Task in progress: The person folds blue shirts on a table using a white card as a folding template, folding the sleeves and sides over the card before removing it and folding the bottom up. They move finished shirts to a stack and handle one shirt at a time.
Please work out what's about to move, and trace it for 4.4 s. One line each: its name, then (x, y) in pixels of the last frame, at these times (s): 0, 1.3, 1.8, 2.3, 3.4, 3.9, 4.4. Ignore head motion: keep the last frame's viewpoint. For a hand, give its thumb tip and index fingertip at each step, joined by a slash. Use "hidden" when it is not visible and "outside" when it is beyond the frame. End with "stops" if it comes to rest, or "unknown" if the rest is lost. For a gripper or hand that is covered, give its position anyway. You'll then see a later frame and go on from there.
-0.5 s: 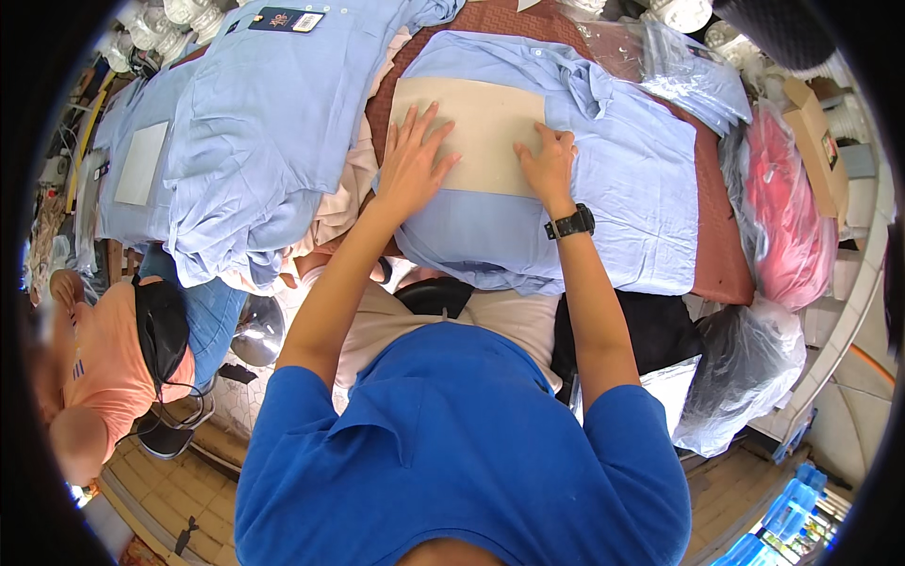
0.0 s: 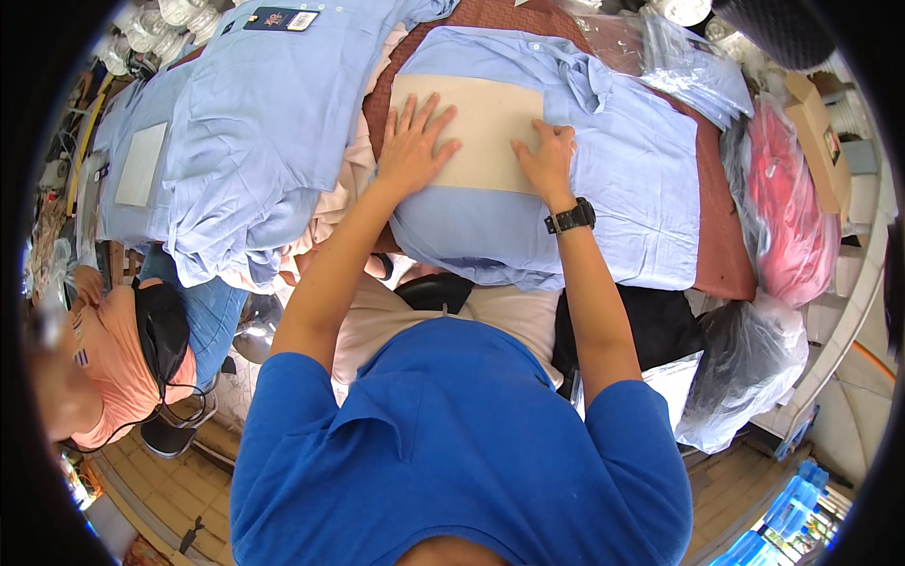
light blue button-up shirt: (554, 164) (549, 170) (550, 162) (537, 134) stops
left hand: (458, 143)/(456, 108) (457, 173)/(465, 121) (438, 119)/(446, 126) (424, 104)/(429, 112) (362, 177)/(363, 172) (377, 181)/(381, 161) (372, 167)/(368, 152)
right hand: (517, 145)/(537, 121) (456, 311)/(465, 298) (483, 214)/(480, 191) (485, 99)/(473, 73) (667, 242)/(667, 221) (551, 208)/(543, 184) (555, 196)/(546, 185)

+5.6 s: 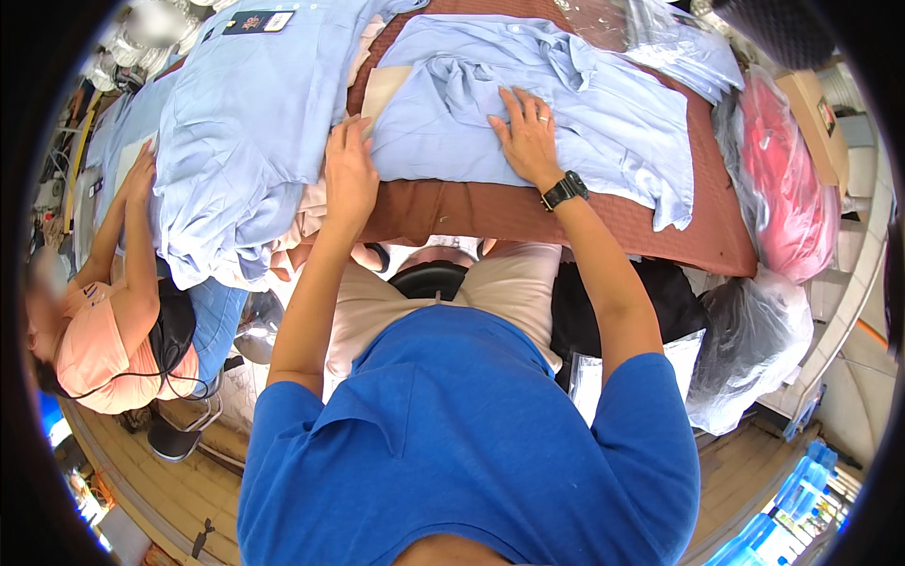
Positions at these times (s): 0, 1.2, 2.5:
light blue button-up shirt: (529, 113) (547, 119) (550, 124)
left hand: (373, 142)/(372, 119) (395, 102)/(384, 99) (395, 102)/(385, 99)
right hand: (493, 121)/(505, 89) (695, 164)/(690, 171) (685, 189)/(696, 192)

